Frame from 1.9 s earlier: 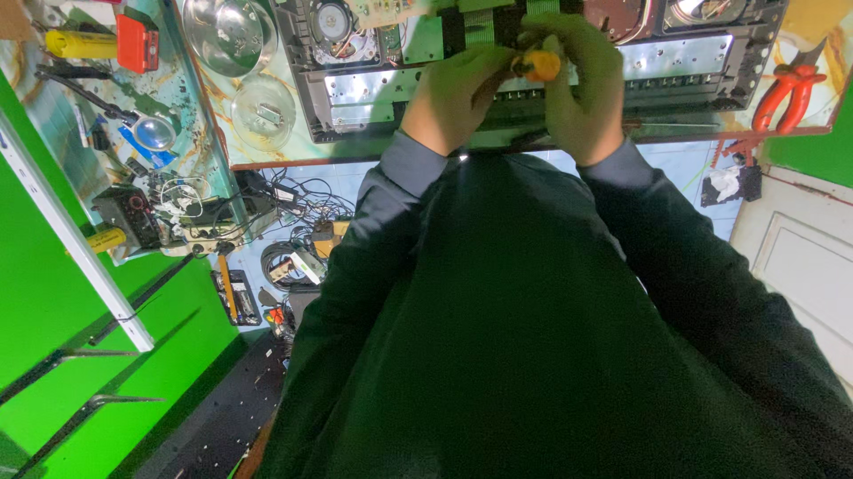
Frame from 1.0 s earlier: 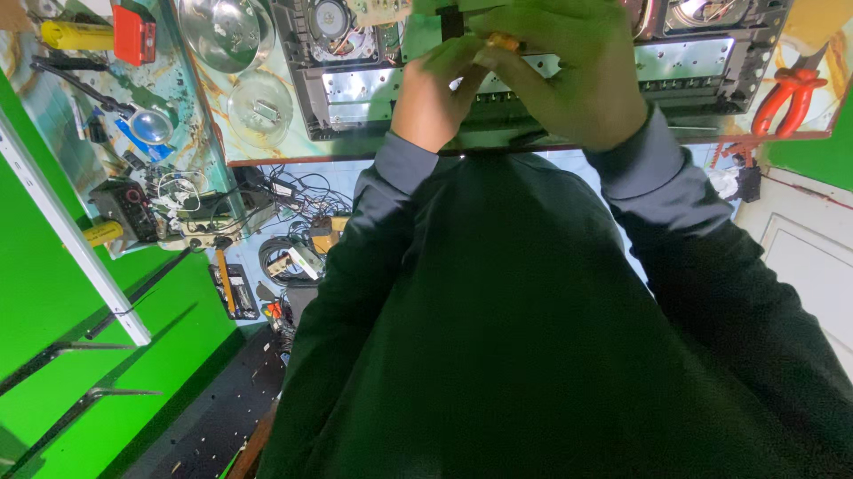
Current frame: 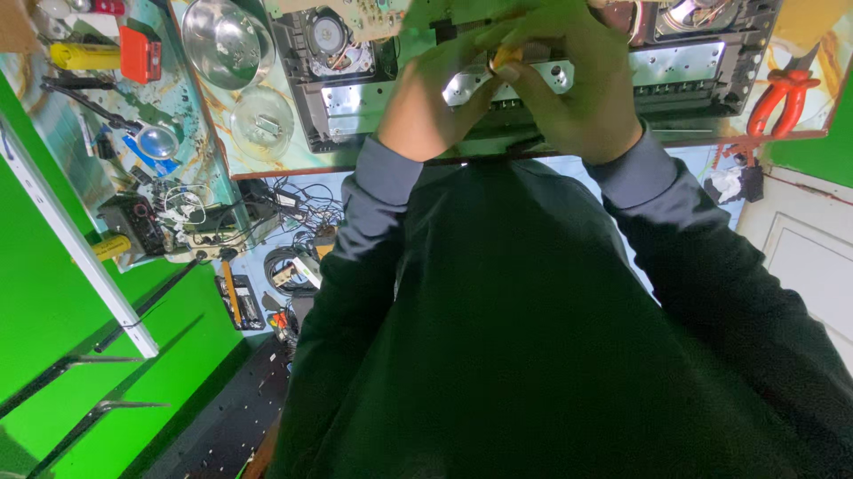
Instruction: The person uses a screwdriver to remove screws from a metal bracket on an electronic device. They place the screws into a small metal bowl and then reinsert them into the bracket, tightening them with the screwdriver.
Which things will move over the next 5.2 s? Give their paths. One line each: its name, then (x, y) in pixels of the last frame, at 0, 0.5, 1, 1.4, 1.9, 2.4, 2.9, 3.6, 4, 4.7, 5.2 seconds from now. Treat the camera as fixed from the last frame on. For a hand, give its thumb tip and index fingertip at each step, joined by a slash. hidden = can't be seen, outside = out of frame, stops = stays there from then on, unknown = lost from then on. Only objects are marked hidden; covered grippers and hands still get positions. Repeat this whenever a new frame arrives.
orange and black screwdriver: (505, 56) (492, 61) (491, 68) (496, 66) (505, 44) (488, 44) (491, 48) (495, 54) (506, 44) (494, 58) (478, 44)
left hand: (491, 89)/(487, 41) (500, 83)/(498, 36) (505, 83)/(501, 33) (502, 79)/(501, 50) (496, 68)/(491, 31) (484, 64)/(481, 21) (506, 64)/(496, 28) (496, 83)/(502, 44) (496, 76)/(500, 49) (495, 83)/(490, 49) (488, 76)/(489, 39)
right hand: (506, 68)/(513, 35) (503, 68)/(506, 47) (488, 90)/(500, 56) (501, 60)/(499, 41) (496, 55)/(497, 21) (481, 63)/(482, 24) (484, 57)/(497, 35) (505, 66)/(501, 34) (493, 54)/(500, 23) (492, 75)/(515, 57) (485, 63)/(497, 29)

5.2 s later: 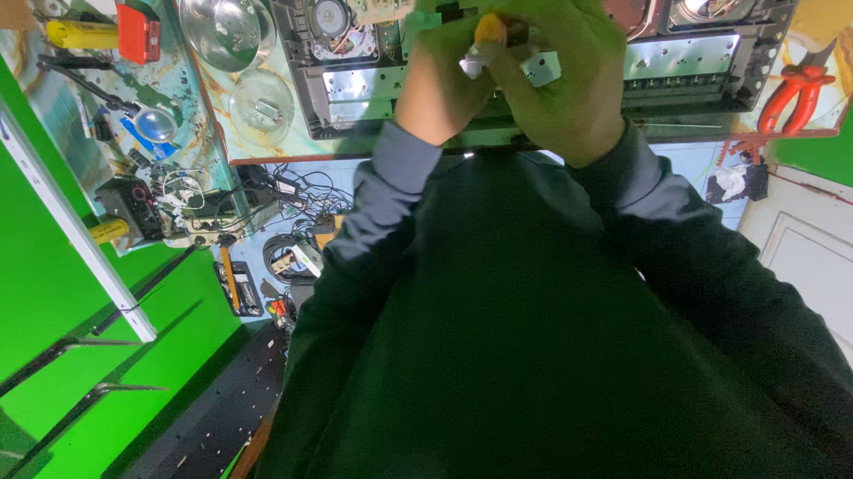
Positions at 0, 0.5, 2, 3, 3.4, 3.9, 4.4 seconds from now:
orange and black screwdriver: (490, 31) (510, 30) (532, 17) (501, 68) (513, 40) (496, 36) (503, 46)
left hand: (498, 65)/(501, 27) (509, 59)/(516, 21) (510, 52)/(517, 9) (497, 74)/(500, 36) (513, 63)/(490, 0) (502, 63)/outside (505, 63)/(492, 16)
right hand: (497, 51)/(512, 15) (520, 37)/(505, 22) (521, 39)/(539, 2) (492, 86)/(502, 44) (513, 53)/(524, 17) (517, 48)/(504, 8) (507, 75)/(517, 31)

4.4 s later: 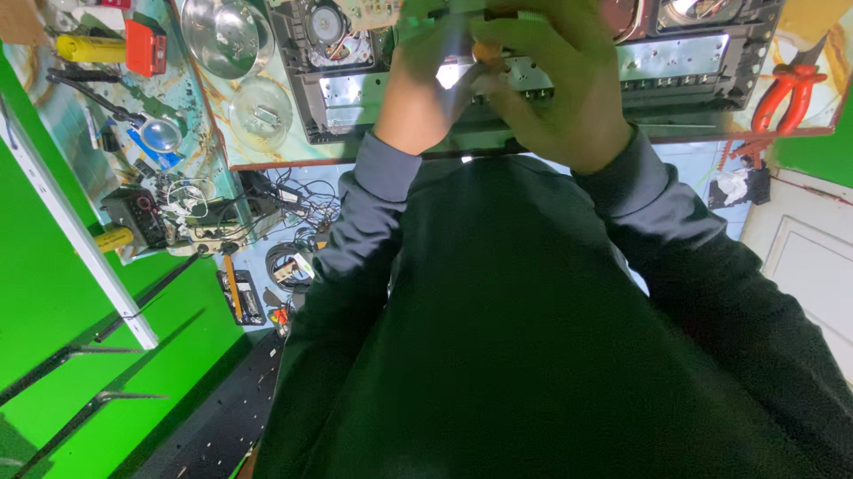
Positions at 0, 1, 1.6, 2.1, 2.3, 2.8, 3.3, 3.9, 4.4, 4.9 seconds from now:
orange and black screwdriver: (486, 52) (485, 37) (513, 37) (468, 68) (486, 61) (515, 36) (495, 35) (495, 42) (498, 61) (509, 51)
left hand: (492, 69)/(477, 24) (485, 63)/(482, 13) (497, 66)/(494, 23) (486, 66)/(476, 34) (508, 73)/(501, 40) (500, 70)/(505, 42) (492, 66)/(494, 40) (486, 65)/(471, 39) (484, 72)/(477, 35) (497, 69)/(481, 42)
right hand: (490, 79)/(496, 36) (496, 52)/(495, 33) (501, 44)/(527, 19) (469, 91)/(481, 50) (482, 73)/(485, 48) (499, 57)/(505, 43) unknown

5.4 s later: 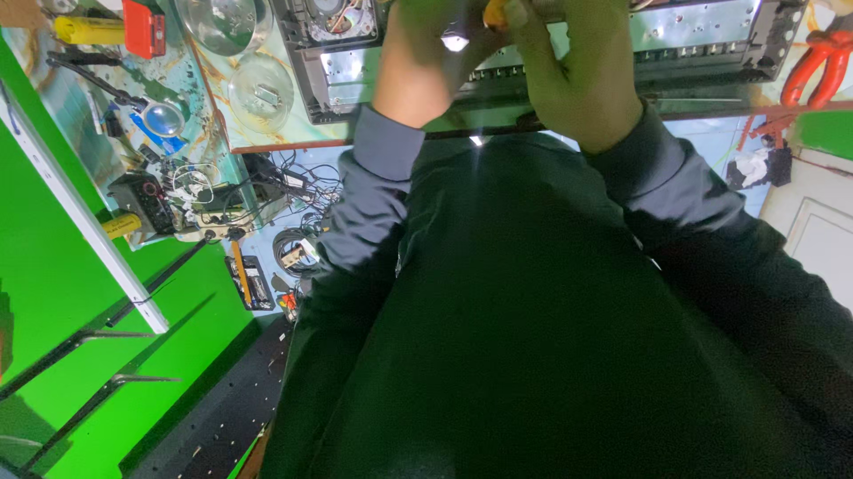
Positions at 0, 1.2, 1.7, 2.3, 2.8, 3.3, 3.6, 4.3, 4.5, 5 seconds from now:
orange and black screwdriver: (496, 15) (517, 46) (514, 51) (524, 46) (531, 55) (549, 48) (546, 63) (590, 28) (594, 58) (605, 53)
left hand: (506, 46)/(488, 14) (504, 72)/(504, 18) (506, 75)/(513, 23) (501, 70)/(518, 24) (515, 75)/(518, 26) (532, 73)/(530, 32) (526, 80)/(532, 39) (472, 65)/(479, 50) (473, 89)/(476, 62) (477, 82)/(479, 71)
right hand: (523, 17)/(500, 15) (504, 58)/(509, 8) (504, 67)/(515, 11) (537, 53)/(542, 15) (527, 64)/(526, 16) (548, 67)/(537, 39) (504, 84)/(500, 67) (493, 57)/(505, 61) (496, 55)/(495, 49) (497, 57)/(496, 56)

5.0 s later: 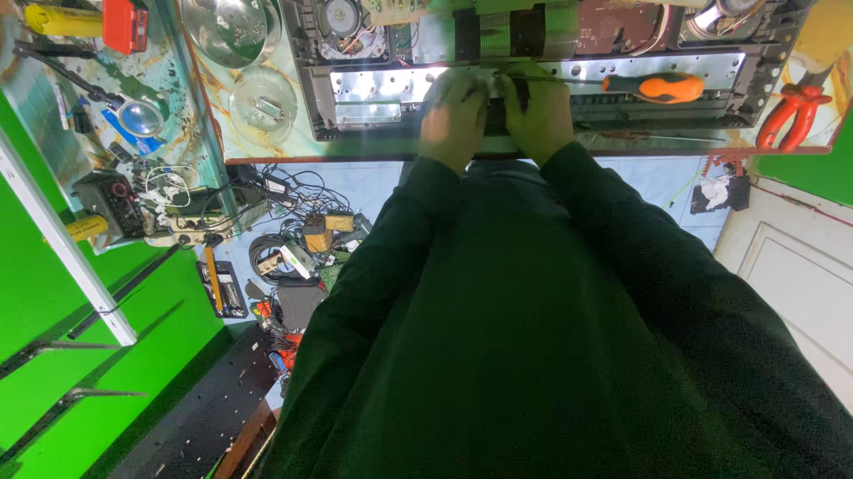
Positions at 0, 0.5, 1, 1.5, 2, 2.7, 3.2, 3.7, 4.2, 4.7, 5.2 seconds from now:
orange and black screwdriver: (610, 85) (623, 84) (636, 82) (666, 67) (674, 23) (637, 96) (502, 124) (500, 155) (480, 168) (462, 177) (326, 174)
left hand: (483, 100)/(485, 90) (485, 101)/(480, 87) (497, 96)/(488, 68) (489, 87)/(490, 68) (489, 77)/(515, 76) (474, 67)/(520, 47) (462, 60)/(486, 66) (478, 60)/(503, 74) (494, 70)/(505, 102) (493, 81)/(502, 82) (326, 95)/(354, 83)
right hand: (506, 79)/(505, 77) (510, 82)/(510, 76) (512, 85)/(513, 75) (515, 76)/(522, 72) (501, 98)/(499, 98) (504, 81)/(487, 85) (501, 97)/(496, 114) (506, 85)/(500, 59) (512, 98)/(511, 89) (510, 91)/(511, 83) (364, 90)/(365, 81)

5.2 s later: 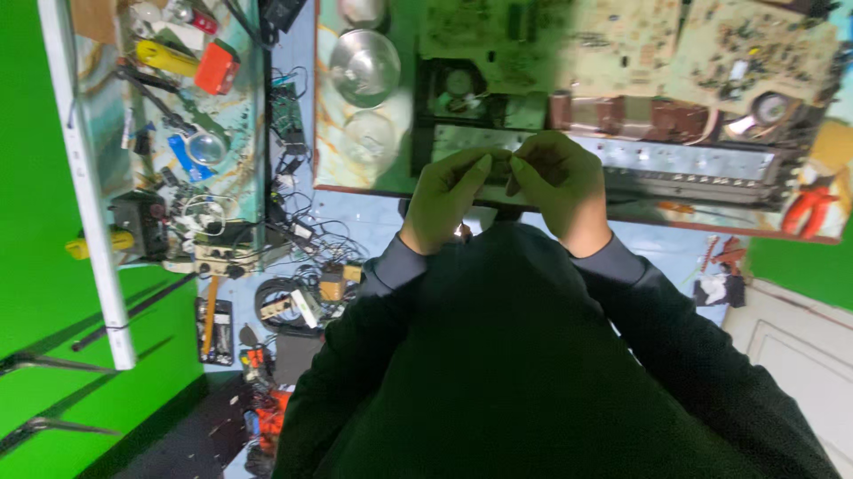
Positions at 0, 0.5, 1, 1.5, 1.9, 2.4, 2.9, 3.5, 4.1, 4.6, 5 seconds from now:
orange and black screwdriver: (464, 230) hidden hidden hidden hidden hidden (317, 149) (361, 114) (384, 196) (524, 212) (670, 265)
left hand: (484, 165)/(502, 158) (368, 154)/(390, 161) (353, 120)/(373, 131) (345, 84)/(358, 84) (359, 106)/(372, 87) (359, 95)/(362, 94) (326, 60)/(332, 69) (343, 89)/(360, 79) (309, 94)/(330, 100) (391, 162)/(402, 166) (509, 202)/(522, 208)
right hand: (517, 164)/(518, 157) (402, 163)/(405, 157) (395, 132)/(392, 125) (368, 91)/(370, 82) (365, 88)/(366, 77) (374, 89)/(372, 74) (345, 141)/(339, 124) (373, 133)/(368, 132) (340, 151)/(331, 125) (425, 186)/(424, 181) (542, 224)/(540, 222)

